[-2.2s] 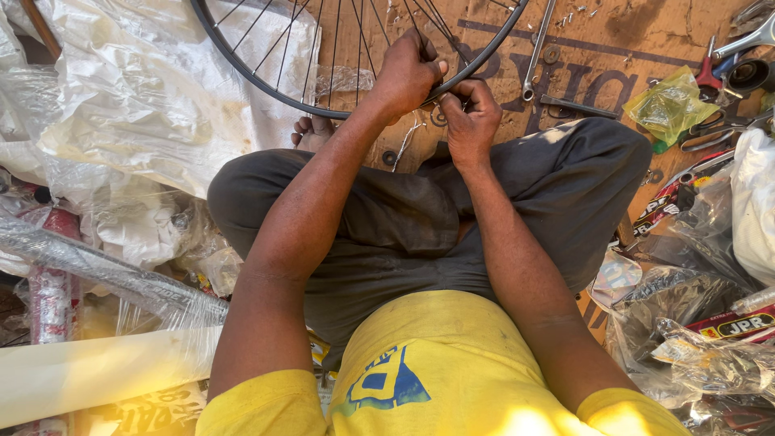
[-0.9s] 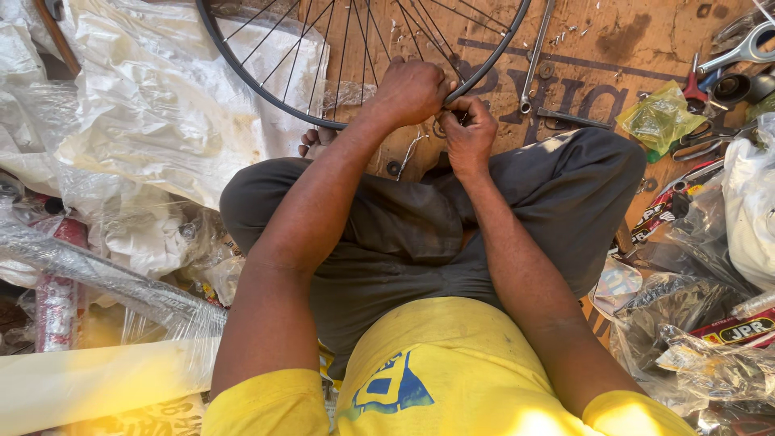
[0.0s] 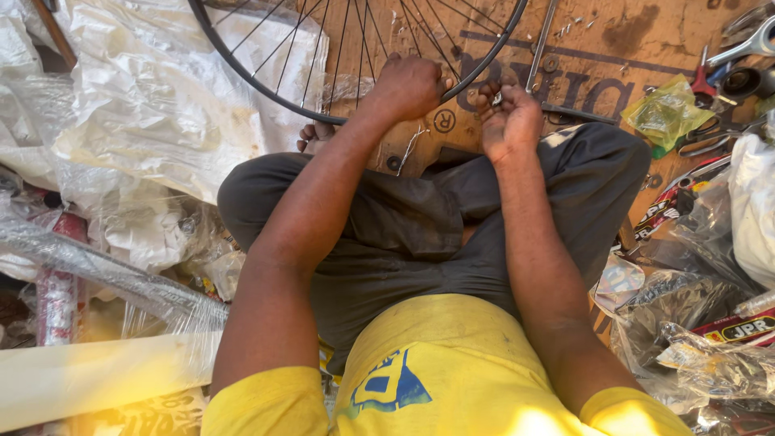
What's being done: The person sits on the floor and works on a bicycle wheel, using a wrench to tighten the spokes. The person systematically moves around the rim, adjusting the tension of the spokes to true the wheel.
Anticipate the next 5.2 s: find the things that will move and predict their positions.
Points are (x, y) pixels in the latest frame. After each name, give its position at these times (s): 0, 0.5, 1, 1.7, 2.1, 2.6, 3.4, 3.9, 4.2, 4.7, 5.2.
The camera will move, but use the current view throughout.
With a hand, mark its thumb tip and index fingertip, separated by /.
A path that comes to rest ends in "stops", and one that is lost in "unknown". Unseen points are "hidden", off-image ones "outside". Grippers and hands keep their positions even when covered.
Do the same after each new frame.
black spoked bicycle wheel: (356, 40) (356, 43) (357, 49) (347, 56) (342, 54) (342, 55) (343, 54) (342, 55) (344, 52) (349, 47) (344, 52)
small silver spoke nipple: (498, 99) (504, 88) hidden hidden (466, 96) (447, 101) hidden hidden hidden hidden hidden
left hand: (440, 85)/(430, 85) (436, 82)/(423, 88) (405, 95)/(404, 83) (438, 87)/(431, 86) (435, 74)/(437, 84) (435, 78)/(441, 84) (442, 76)/(442, 83) (441, 79)/(441, 81) (440, 78)/(441, 81) (440, 84)/(443, 87) (448, 74)/(439, 86)
right hand: (502, 89)/(502, 80) (520, 77)/(514, 64) (499, 66)/(497, 65) (484, 65)/(497, 48) (467, 93)/(468, 88) (450, 98)/(454, 95) (442, 99)/(452, 101) (442, 100)/(450, 93) (444, 99)/(449, 95) (449, 100)/(453, 98) (444, 96)/(451, 92)

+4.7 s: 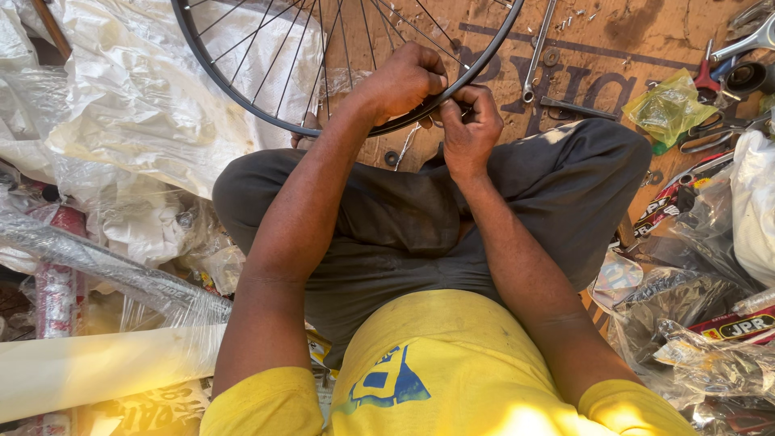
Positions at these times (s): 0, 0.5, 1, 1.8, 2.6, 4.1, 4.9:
black spoked bicycle wheel: (346, 45) (341, 50) (349, 49) (345, 43) (373, 50) (355, 49) (351, 49)
left hand: (439, 83)/(442, 86) (447, 73)/(439, 84) (455, 69)/(440, 82) (447, 75)/(436, 85) (387, 125)/(379, 131) (415, 53)/(412, 62) (437, 71)/(423, 66)
right hand: (448, 99)/(452, 98) (443, 95)/(451, 91) (456, 88)/(460, 88) (445, 94)/(451, 91) (508, 67)/(507, 50) (505, 56)/(501, 55) (448, 106)/(450, 103)

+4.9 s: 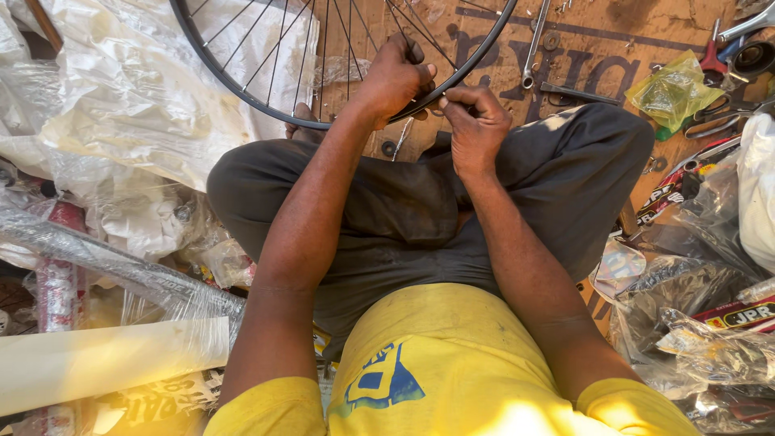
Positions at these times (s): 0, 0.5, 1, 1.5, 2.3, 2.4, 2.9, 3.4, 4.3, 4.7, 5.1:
left hand: (433, 62)/(419, 58) (431, 62)/(419, 57) (433, 61)/(419, 56) (434, 61)/(421, 57) (440, 73)/(430, 77) (440, 75)/(432, 79) (442, 70)/(427, 82) (440, 77)/(431, 83) (413, 84)/(412, 62) (432, 73)/(430, 71) (447, 73)/(438, 70)
right hand: (444, 99)/(447, 96) (440, 97)/(443, 97) (438, 97)/(439, 97) (437, 96)/(442, 96) (444, 93)/(449, 89) (446, 93)/(449, 88) (440, 95)/(445, 89) (451, 95)/(455, 88) (481, 66)/(487, 58) (455, 93)/(459, 85) (451, 94)/(458, 89)

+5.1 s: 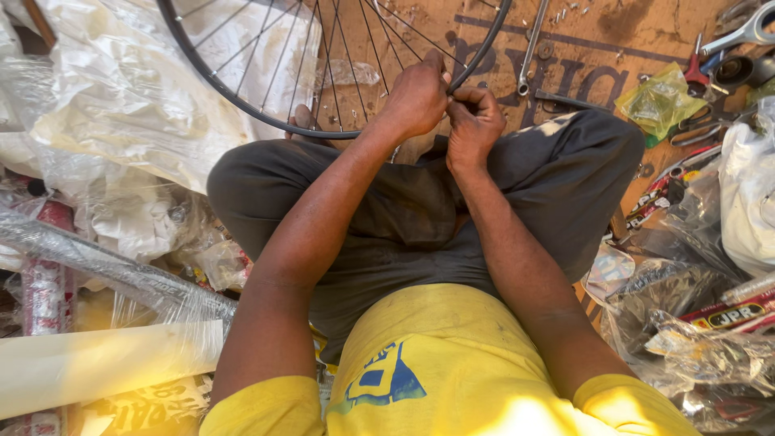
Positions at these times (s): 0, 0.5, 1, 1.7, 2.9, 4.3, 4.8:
black spoked bicycle wheel: (334, 45) (335, 43) (344, 43) (337, 45) (340, 37) (346, 43) (351, 39)
left hand: (446, 77)/(438, 74) (443, 70)/(438, 84) (448, 70)/(448, 82) (450, 67)/(437, 76) (455, 65)/(438, 87) (395, 1)/(390, 6) outside

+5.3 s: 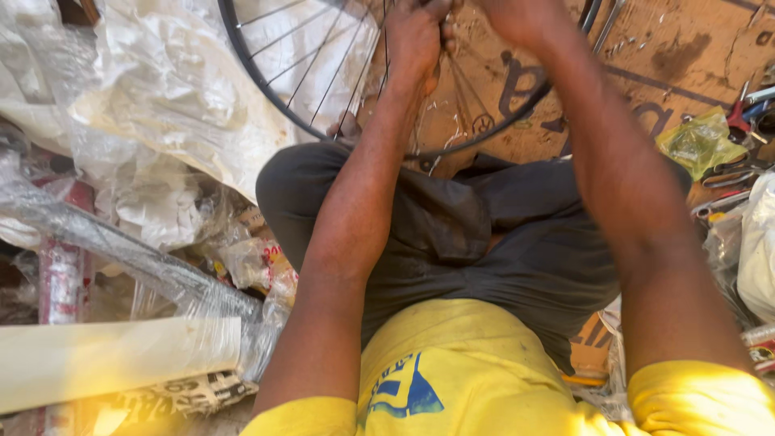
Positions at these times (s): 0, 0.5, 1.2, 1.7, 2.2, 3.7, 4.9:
black spoked bicycle wheel: (407, 51) (392, 57) (395, 72) (387, 62) (396, 73) (397, 65) (397, 64)
left hand: outside/(445, 2) (446, 6)/(450, 10) (422, 87)/(420, 76) (421, 132)/(413, 126) (499, 96)/(486, 89) (507, 107)/(495, 106) (508, 103)/(493, 107)

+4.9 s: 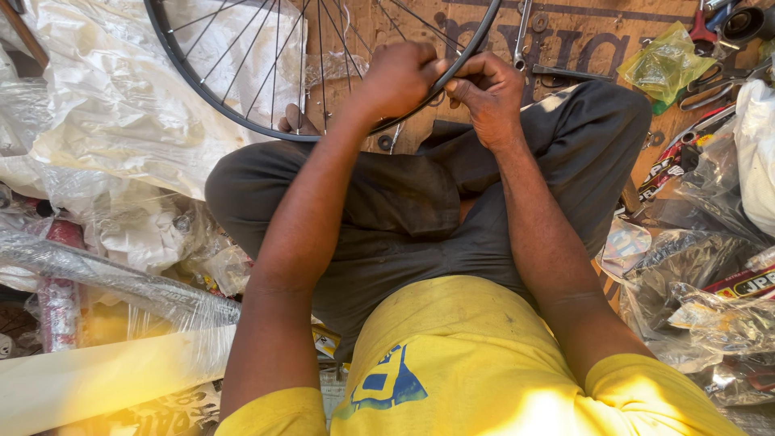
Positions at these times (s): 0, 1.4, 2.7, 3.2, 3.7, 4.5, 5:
black spoked bicycle wheel: (322, 46) (316, 42) (347, 6) (333, 40) (327, 53) (331, 45) (314, 46)
long silver wrench: (523, 30) (521, 39) (463, 43) (463, 43) (463, 43) (463, 43) hidden
left hand: (441, 63)/(431, 72) (424, 99)/(417, 89) (463, 67)/(458, 76) (457, 61)/(451, 70) (450, 61)/(445, 71) (451, 70)/(449, 76) (440, 60)/(440, 68)
right hand: (451, 80)/(453, 73) (527, 7)/(537, 3) outside (522, 24)/(526, 20) (543, 37)/(546, 31) (530, 43)/(532, 45) (469, 89)/(469, 84)

